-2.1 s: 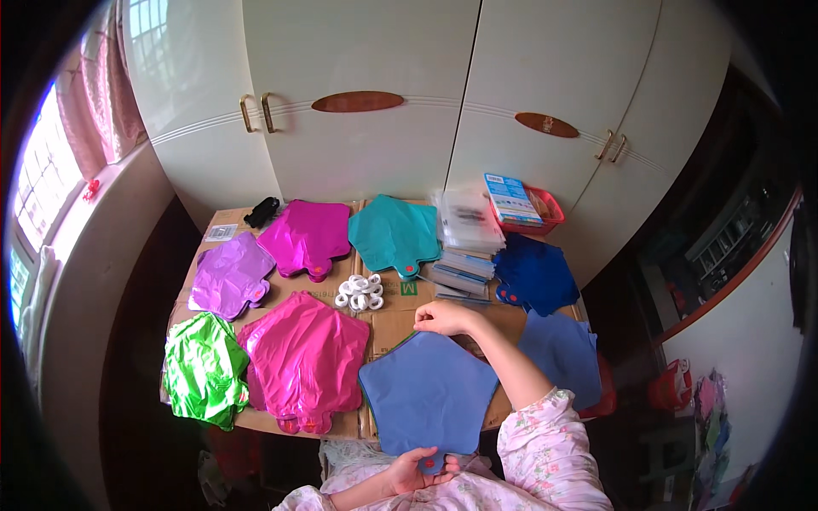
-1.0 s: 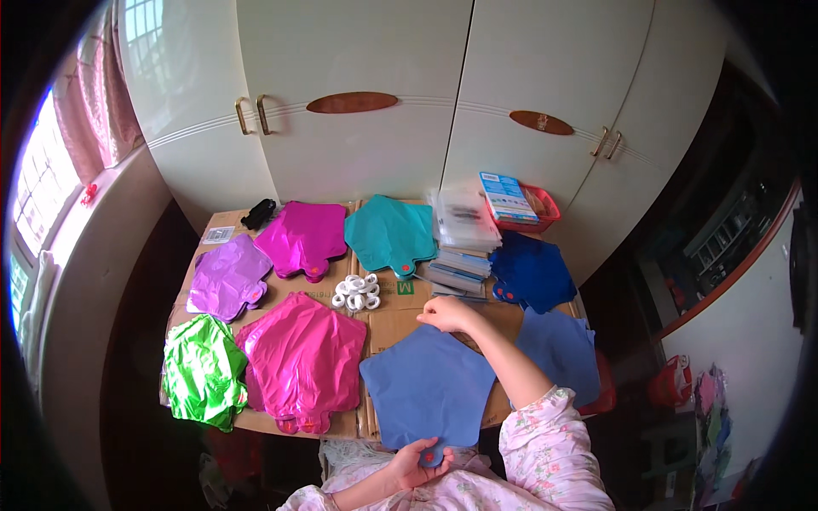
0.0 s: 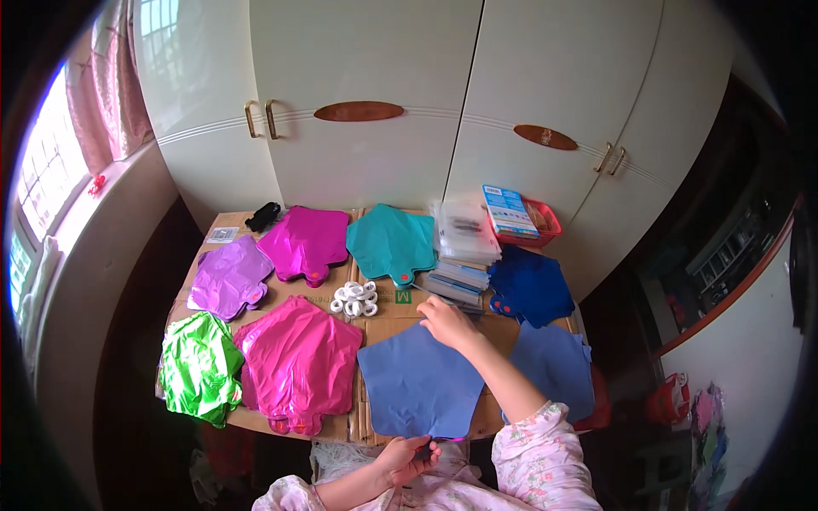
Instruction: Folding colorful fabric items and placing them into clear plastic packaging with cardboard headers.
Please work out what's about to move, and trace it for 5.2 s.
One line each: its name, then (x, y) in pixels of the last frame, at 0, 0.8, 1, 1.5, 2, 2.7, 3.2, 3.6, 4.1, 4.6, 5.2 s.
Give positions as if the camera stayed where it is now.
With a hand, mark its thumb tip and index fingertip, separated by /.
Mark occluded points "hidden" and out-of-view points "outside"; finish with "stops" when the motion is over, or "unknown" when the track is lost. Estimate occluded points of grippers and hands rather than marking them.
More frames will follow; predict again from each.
left hand: (425, 436)/(431, 443) (424, 434)/(431, 438) (388, 411)/(396, 410) (382, 370)/(366, 364) (403, 384)/(398, 376) (409, 390)/(406, 382) (397, 386)/(404, 363) (402, 396)/(408, 360) (405, 400)/(411, 359) (404, 399)/(412, 358) (400, 370)/(410, 333)
right hand: (422, 321)/(423, 315) (411, 372)/(411, 350) (411, 372)/(410, 350) (404, 378)/(401, 350) (404, 381)/(404, 352) (415, 368)/(417, 354) (420, 363)/(425, 361) (423, 362)/(427, 357) (424, 363)/(428, 359) (413, 390)/(418, 366) (415, 391)/(420, 368)

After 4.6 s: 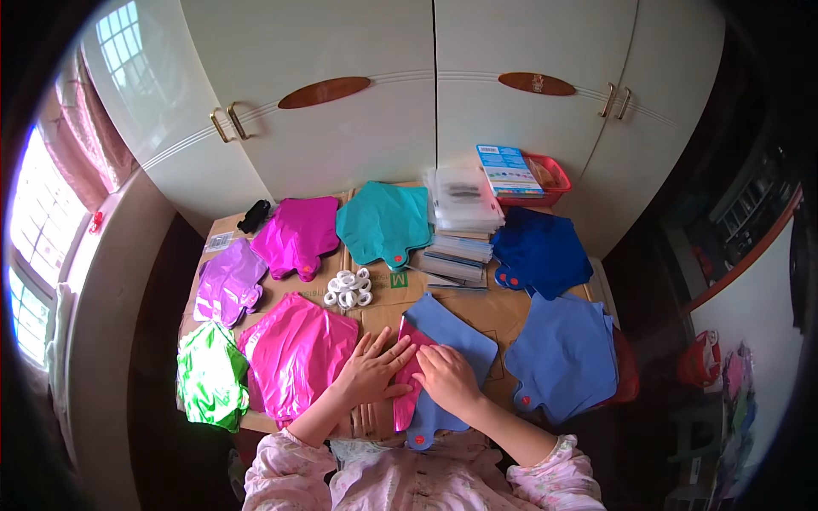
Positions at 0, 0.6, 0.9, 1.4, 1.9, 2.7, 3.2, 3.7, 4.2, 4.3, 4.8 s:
left hand: (409, 389)/(413, 345) (404, 357)/(411, 317) (404, 405)/(418, 347) unknown
right hand: (417, 378)/(420, 353) (420, 379)/(423, 355) (421, 379)/(423, 354) (422, 411)/(426, 357) (422, 352)/(431, 335) (425, 348)/(430, 343) (423, 349)/(428, 347) (423, 348)/(428, 345) (424, 387)/(424, 369) (426, 387)/(426, 368) (422, 392)/(424, 366)

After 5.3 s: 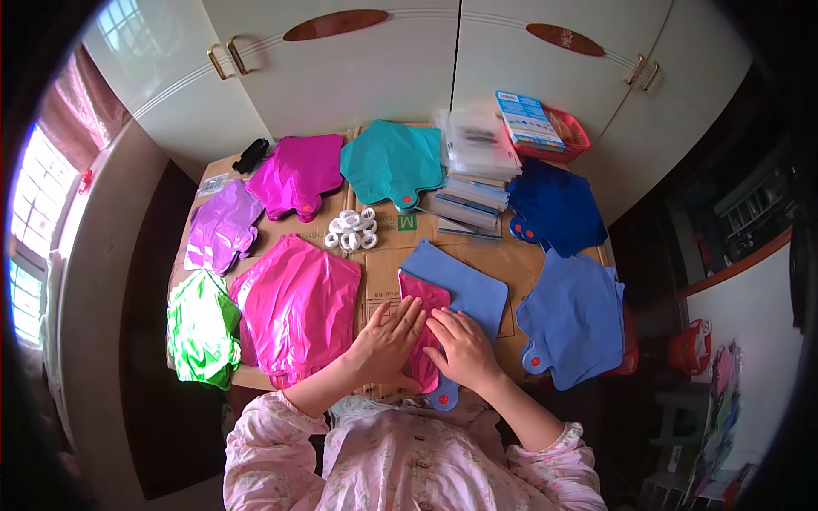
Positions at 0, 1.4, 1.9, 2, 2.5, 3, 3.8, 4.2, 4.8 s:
stack of blue and pink star foil balloons: (449, 319) (451, 320) (451, 315) (449, 315) (431, 308) stops
left hand: (419, 383)/(422, 311) (426, 370)/(446, 307) (427, 365)/(443, 299) unknown
right hand: (427, 347)/(430, 317) (458, 285)/(474, 262) (477, 299)/(499, 284) (474, 304)/(494, 293) (427, 350)/(439, 313) (428, 345)/(433, 318) (431, 350)/(428, 324) (431, 353)/(427, 325) (426, 355)/(428, 333)

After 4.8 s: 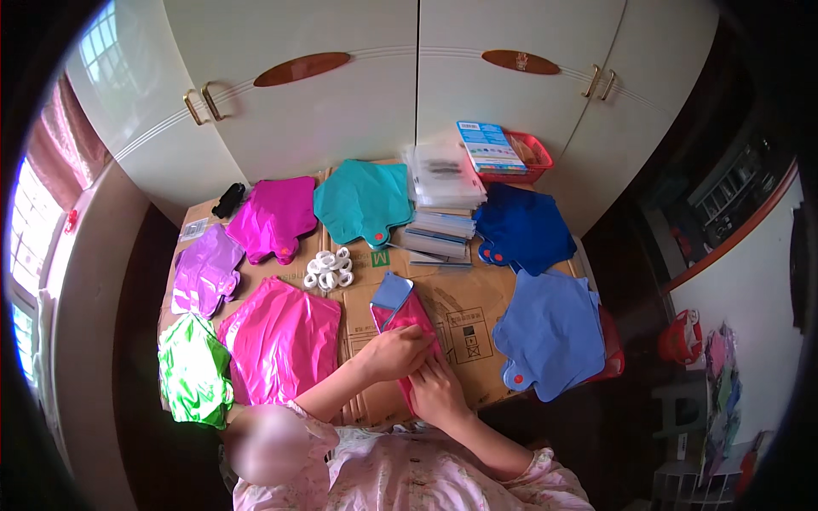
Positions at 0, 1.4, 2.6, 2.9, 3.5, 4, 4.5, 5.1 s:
left hand: (425, 354)/(433, 335) (421, 338)/(416, 283) (391, 334)/(368, 299) (397, 339)/(377, 317) (416, 374)/(402, 328) (405, 342)/(380, 296) (423, 340)/(419, 303) (387, 302)/(359, 270)
right hand: (411, 382)/(411, 362) (433, 339)/(429, 324) (417, 383)/(416, 366) (416, 383)/(415, 366) (412, 377)/(408, 360) stops

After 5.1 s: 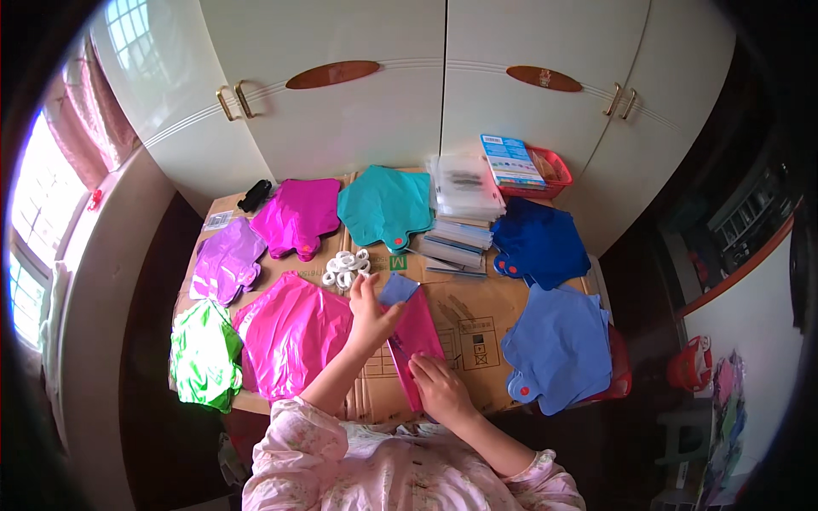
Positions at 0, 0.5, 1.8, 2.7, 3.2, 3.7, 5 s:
left hand: (399, 306)/(375, 273) (402, 351)/(385, 339) (399, 350)/(382, 347) (398, 347)/(382, 344) (396, 352)/(381, 347) (393, 355)/(383, 350) (383, 357)/(380, 352)
right hand: (421, 381)/(413, 363) (420, 382)/(411, 363) (404, 381)/(404, 366) (412, 372)/(407, 358) (412, 368)/(419, 346) (413, 369)/(419, 349) (415, 372)/(404, 352)

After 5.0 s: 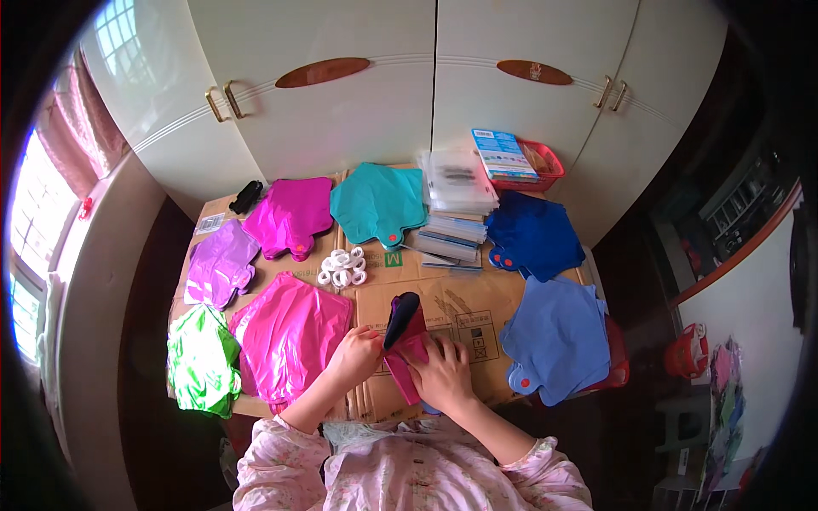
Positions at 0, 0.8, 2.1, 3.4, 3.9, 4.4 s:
stack of blue and pink star foil balloons: (408, 350) (423, 370) (431, 371) (425, 374) (421, 384) (418, 403)
left hand: (382, 353)/(378, 349) (389, 367)/(398, 345) (391, 380)/(399, 350) (423, 416)/(413, 376) (416, 424)/(417, 393) (401, 431)/(411, 416)
right hand: (415, 367)/(403, 348) (427, 382)/(430, 348) (428, 336)/(422, 329) (414, 366)/(402, 333) (409, 371)/(405, 339) (416, 400)/(413, 368)

